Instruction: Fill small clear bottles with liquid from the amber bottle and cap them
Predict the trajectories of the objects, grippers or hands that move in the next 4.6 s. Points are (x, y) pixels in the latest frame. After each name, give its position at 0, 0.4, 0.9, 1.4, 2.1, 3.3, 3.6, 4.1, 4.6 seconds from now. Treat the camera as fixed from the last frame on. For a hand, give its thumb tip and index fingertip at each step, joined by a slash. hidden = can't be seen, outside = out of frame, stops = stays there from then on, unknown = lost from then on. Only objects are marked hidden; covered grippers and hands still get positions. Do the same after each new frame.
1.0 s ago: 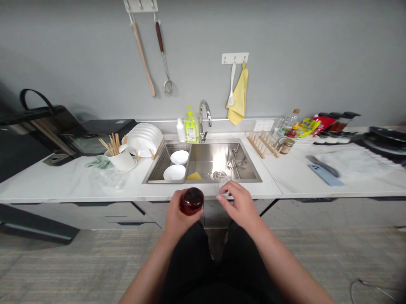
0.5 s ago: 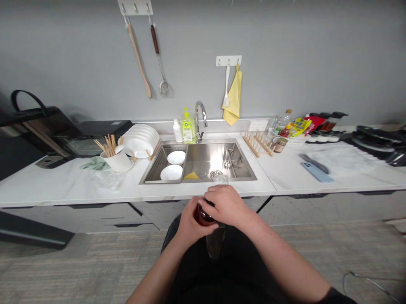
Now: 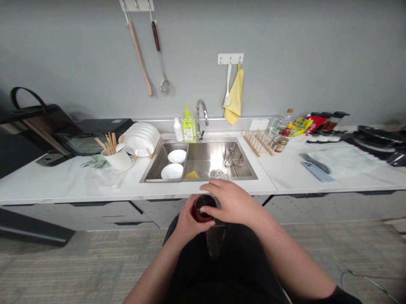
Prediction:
amber bottle: (203, 209) (202, 209) (200, 209) (199, 215) (188, 204) (188, 199) (189, 180) (197, 147) (199, 150)
small clear square bottle: (222, 177) (222, 177) (222, 177) (222, 177) (222, 177) (224, 179) (221, 166) (212, 138) (210, 141)
small black cap: (205, 202) (205, 200) (201, 202) (199, 207) (263, 174) (257, 166) stops
left hand: (214, 220)/(205, 198) (212, 218)/(204, 198) (212, 218)/(202, 199) (210, 226)/(203, 202) (199, 213)/(189, 195) (198, 209)/(188, 190) (198, 186)/(189, 172) (202, 153)/(196, 142) (203, 156)/(199, 146)
right hand: (204, 207)/(200, 196) (203, 206)/(201, 198) (207, 201)/(197, 206) (204, 207)/(196, 217) (263, 173)/(265, 173) (219, 191)/(221, 170) (216, 180)/(218, 165) (209, 156)/(211, 147) (209, 158)/(211, 150)

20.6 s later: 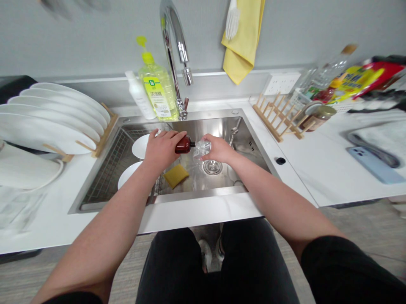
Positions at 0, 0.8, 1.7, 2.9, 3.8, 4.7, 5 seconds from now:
amber bottle: (183, 145) (169, 134) outside (138, 256) (142, 262) (146, 278) (146, 278)
small clear square bottle: (202, 149) (200, 146) (219, 191) (236, 207) (235, 209) (234, 208) (238, 214)
left hand: (180, 151)/(186, 133) (180, 143)/(167, 125) (120, 261)/(89, 232) (177, 221)/(155, 192) (181, 232)/(159, 190) (4, 239)/outside outside
right hand: (200, 160)/(200, 142) (197, 156)/(199, 139) (216, 211)/(223, 178) (234, 229)/(237, 186) (274, 231)/(274, 225) (233, 221)/(238, 188) (234, 230)/(239, 197)

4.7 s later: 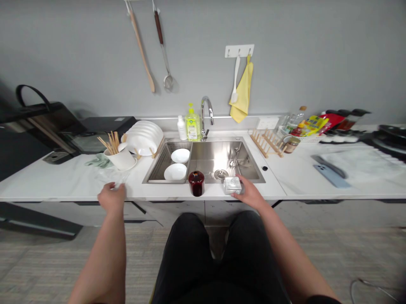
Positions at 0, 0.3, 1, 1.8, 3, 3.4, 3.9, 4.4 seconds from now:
small clear square bottle: (232, 185) (234, 186) (232, 220) (235, 225) (233, 234) (233, 236) (237, 239) (232, 241)
white spray pump top: (116, 186) (120, 179) (222, 211) (232, 217) (234, 227) (236, 230) (239, 229) (228, 226)
left hand: (124, 185)/(117, 187) (126, 181)/(122, 178) (228, 216)/(230, 210) (239, 227)/(245, 214) (243, 244)/(239, 200) (242, 251)/(233, 197) (236, 238)/(231, 199) (235, 240)/(233, 207)
right hand: (232, 194)/(235, 176) (232, 196)/(235, 181) (228, 235)/(233, 207) (226, 240)/(233, 210) (230, 254)/(233, 214) (232, 260)/(234, 215) (235, 262)/(236, 217) (233, 265)/(227, 219)

